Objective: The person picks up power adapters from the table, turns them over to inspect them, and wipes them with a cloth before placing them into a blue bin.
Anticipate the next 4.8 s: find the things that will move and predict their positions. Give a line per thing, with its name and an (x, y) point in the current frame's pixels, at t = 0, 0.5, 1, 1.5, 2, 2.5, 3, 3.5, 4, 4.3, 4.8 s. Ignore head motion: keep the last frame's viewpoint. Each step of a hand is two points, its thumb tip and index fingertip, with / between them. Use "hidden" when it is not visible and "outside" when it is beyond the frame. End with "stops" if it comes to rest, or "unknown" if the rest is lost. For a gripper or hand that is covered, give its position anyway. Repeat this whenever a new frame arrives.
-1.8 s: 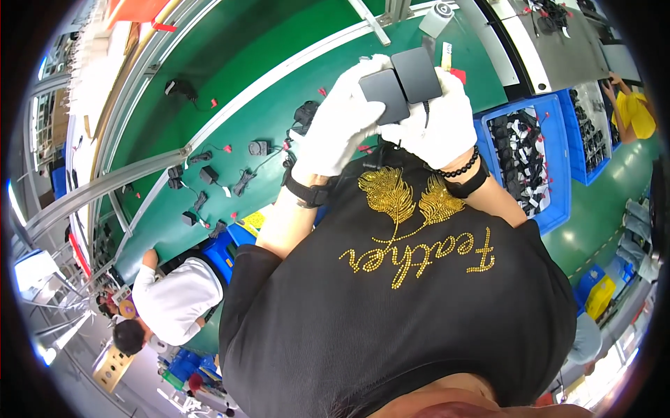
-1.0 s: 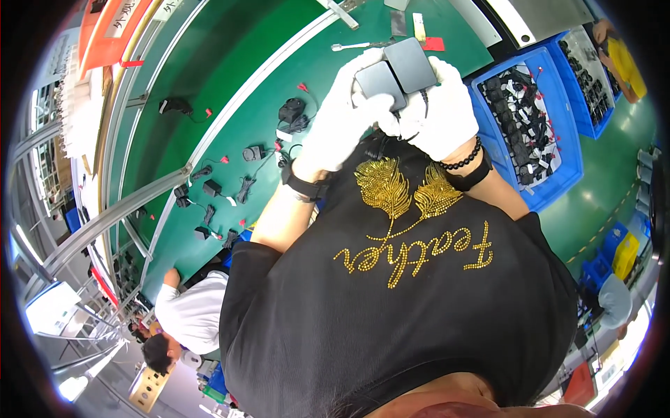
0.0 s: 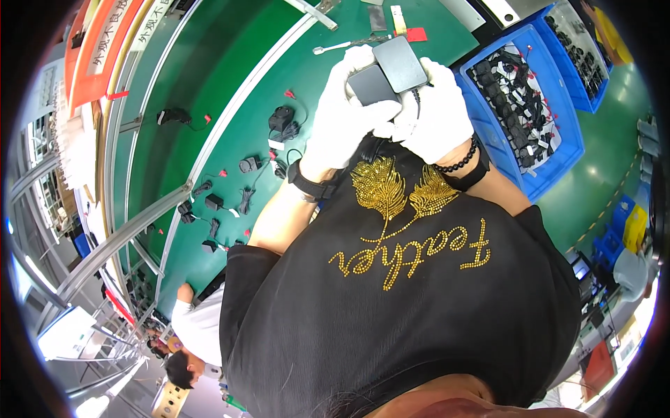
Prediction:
black power adapter with cord: (372, 87) (403, 81) (404, 80) (461, 76) (472, 88) (464, 96) (463, 102) (464, 104) (460, 95) (466, 100) (524, 58)
black power adapter with cord: (400, 64) (447, 61) (445, 61) (490, 88) (597, 123) (536, 159) stops
left hand: (393, 108)/(371, 58) (407, 83)/(399, 51) (408, 72)/(396, 49) (471, 90)/(468, 55) (479, 85)/(473, 62) (469, 96)/(465, 74) (468, 108)/(465, 85) (470, 107)/(469, 88) (470, 101)/(463, 80) (480, 113)/(469, 83) (416, 115)/(409, 105)
right hand: (378, 122)/(404, 69) (399, 118)/(412, 78) (465, 72)/(443, 67) (471, 109)/(500, 65) (567, 120)/(571, 102) (532, 170)/(530, 166) (520, 168)/(521, 163) (536, 145)/(534, 142) (509, 114)/(502, 95) (464, 119)/(463, 91) (531, 64)/(525, 48)

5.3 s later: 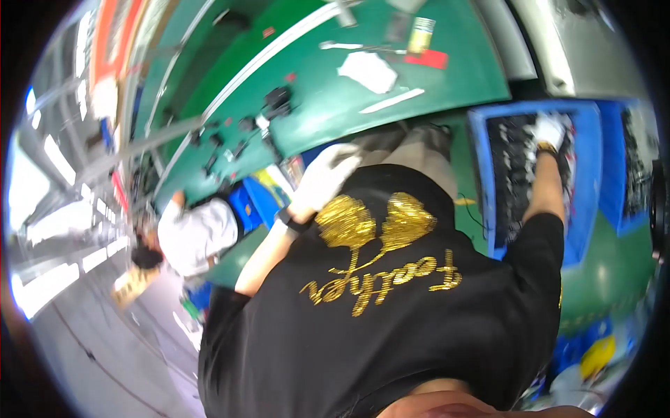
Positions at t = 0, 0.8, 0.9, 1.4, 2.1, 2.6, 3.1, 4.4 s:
black power adapter with cord: (277, 99) (293, 91) (282, 92) (229, 135) (231, 113) (212, 130) (218, 122) (242, 151)
black power adapter with cord: (232, 20) (232, 20) (232, 20) (234, 14) (234, 56) (266, 32) (203, 106) (184, 157)
left hand: (354, 163)/(353, 150) (301, 98)/(293, 90) (294, 96)/(288, 87) (222, 133)/(236, 114) (216, 117)/(234, 94) (200, 133)/(211, 106) (205, 122)/(218, 97) (281, 140)/(234, 122)
right hand: (529, 128)/(539, 111) (373, 51)/(369, 36) (324, 55)/(317, 43) (298, 24)/(302, 22) (290, 75)/(295, 50) (286, 23)/(292, 26) (266, 85)/(268, 85) (265, 161)/(251, 84)

